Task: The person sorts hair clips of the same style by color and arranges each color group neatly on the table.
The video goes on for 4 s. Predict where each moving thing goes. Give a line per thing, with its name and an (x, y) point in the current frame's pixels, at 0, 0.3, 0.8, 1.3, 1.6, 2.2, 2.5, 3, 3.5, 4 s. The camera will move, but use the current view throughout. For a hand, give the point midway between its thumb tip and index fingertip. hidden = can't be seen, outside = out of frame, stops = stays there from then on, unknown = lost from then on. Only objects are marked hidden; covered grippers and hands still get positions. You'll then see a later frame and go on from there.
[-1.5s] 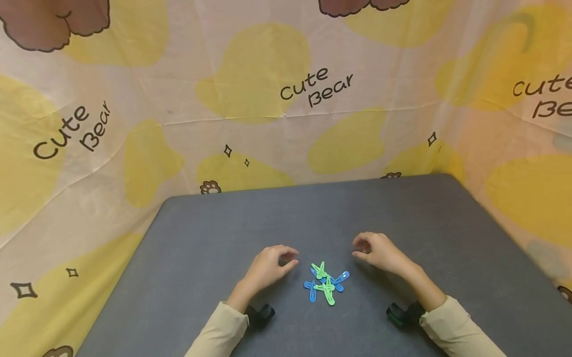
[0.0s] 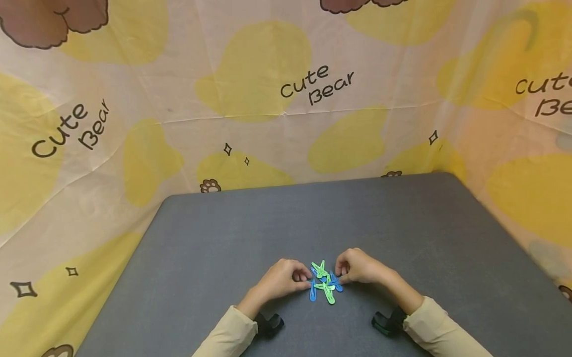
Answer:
blue snap hair clip: (316, 285) (316, 285) (312, 283) (303, 275) (301, 271) (300, 258) (298, 250) (296, 237) (296, 228) (297, 223)
left hand: (308, 284) (307, 284) (302, 282) (293, 275) (292, 270) (291, 261) (292, 254) (292, 240) (291, 232) (293, 228)

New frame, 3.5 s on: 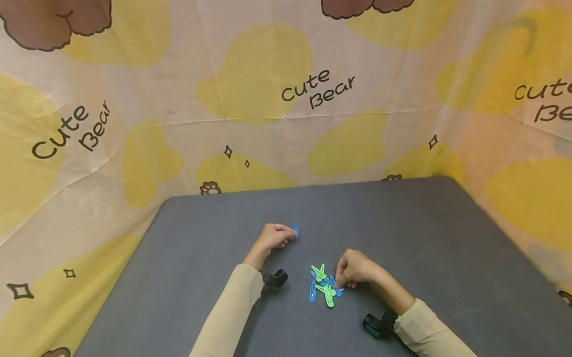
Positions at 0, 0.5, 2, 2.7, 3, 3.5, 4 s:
blue snap hair clip: (334, 285) (334, 285) (334, 285) (334, 285) (333, 283) (333, 273) (325, 257)
right hand: (334, 287) (334, 287) (334, 287) (334, 286) (335, 285) (331, 275) (324, 260)

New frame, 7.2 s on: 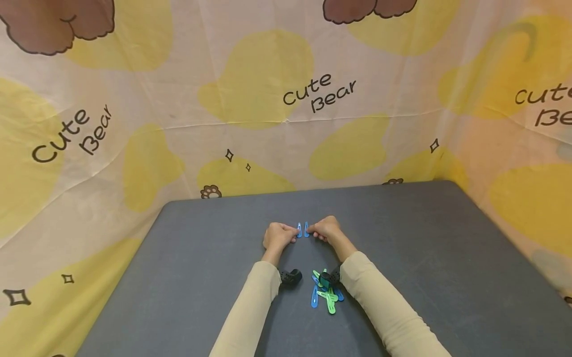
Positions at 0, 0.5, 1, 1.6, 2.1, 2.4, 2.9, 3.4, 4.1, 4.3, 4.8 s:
right hand: (308, 232) (307, 233) (309, 231) (314, 237) (317, 240) (319, 242) (322, 249) (324, 260) (329, 274) (329, 281) (330, 284)

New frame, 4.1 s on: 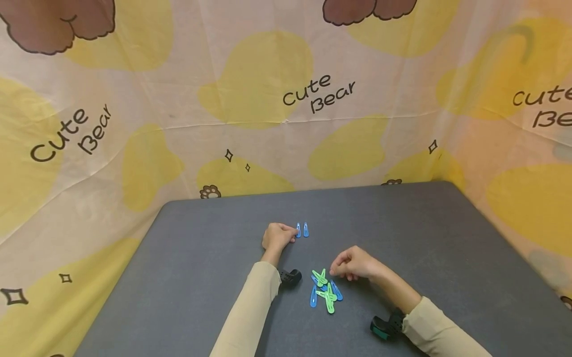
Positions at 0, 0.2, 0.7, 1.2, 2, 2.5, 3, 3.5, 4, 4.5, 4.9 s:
blue snap hair clip: (337, 292) (337, 292) (337, 292) (338, 292) (339, 294) (338, 291) (337, 286) (335, 278) (333, 269) (331, 261) (327, 252)
right hand: (328, 275) (329, 281) (329, 284) (329, 286) (331, 286) (331, 284) (331, 279) (329, 271) (328, 261) (326, 253) (323, 244)

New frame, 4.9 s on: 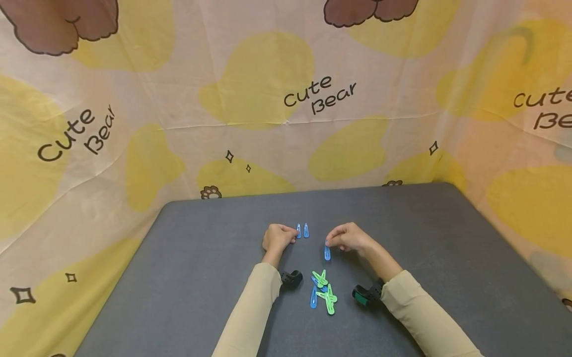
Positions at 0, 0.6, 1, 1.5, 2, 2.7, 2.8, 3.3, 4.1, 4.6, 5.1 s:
blue snap hair clip: (327, 252) (321, 240) (319, 237) (316, 232) stops
right hand: (323, 244) (319, 233) (318, 229) (315, 226) (312, 225) (314, 225) (314, 225) (314, 225) (316, 230) (317, 235) (319, 241)

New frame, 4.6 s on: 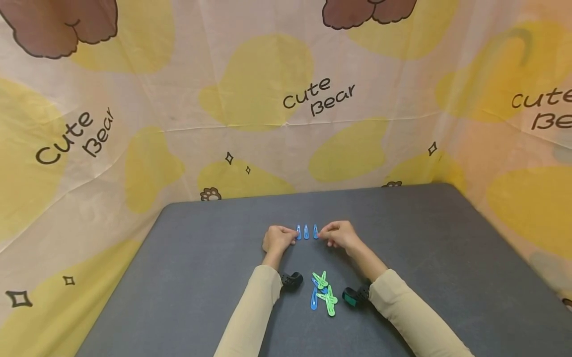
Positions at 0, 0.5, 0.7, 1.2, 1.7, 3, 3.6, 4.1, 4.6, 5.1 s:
right hand: (317, 236) (319, 242) (319, 246) (316, 260) (312, 273) (310, 284) (312, 286) (314, 284) (315, 280) (317, 275)

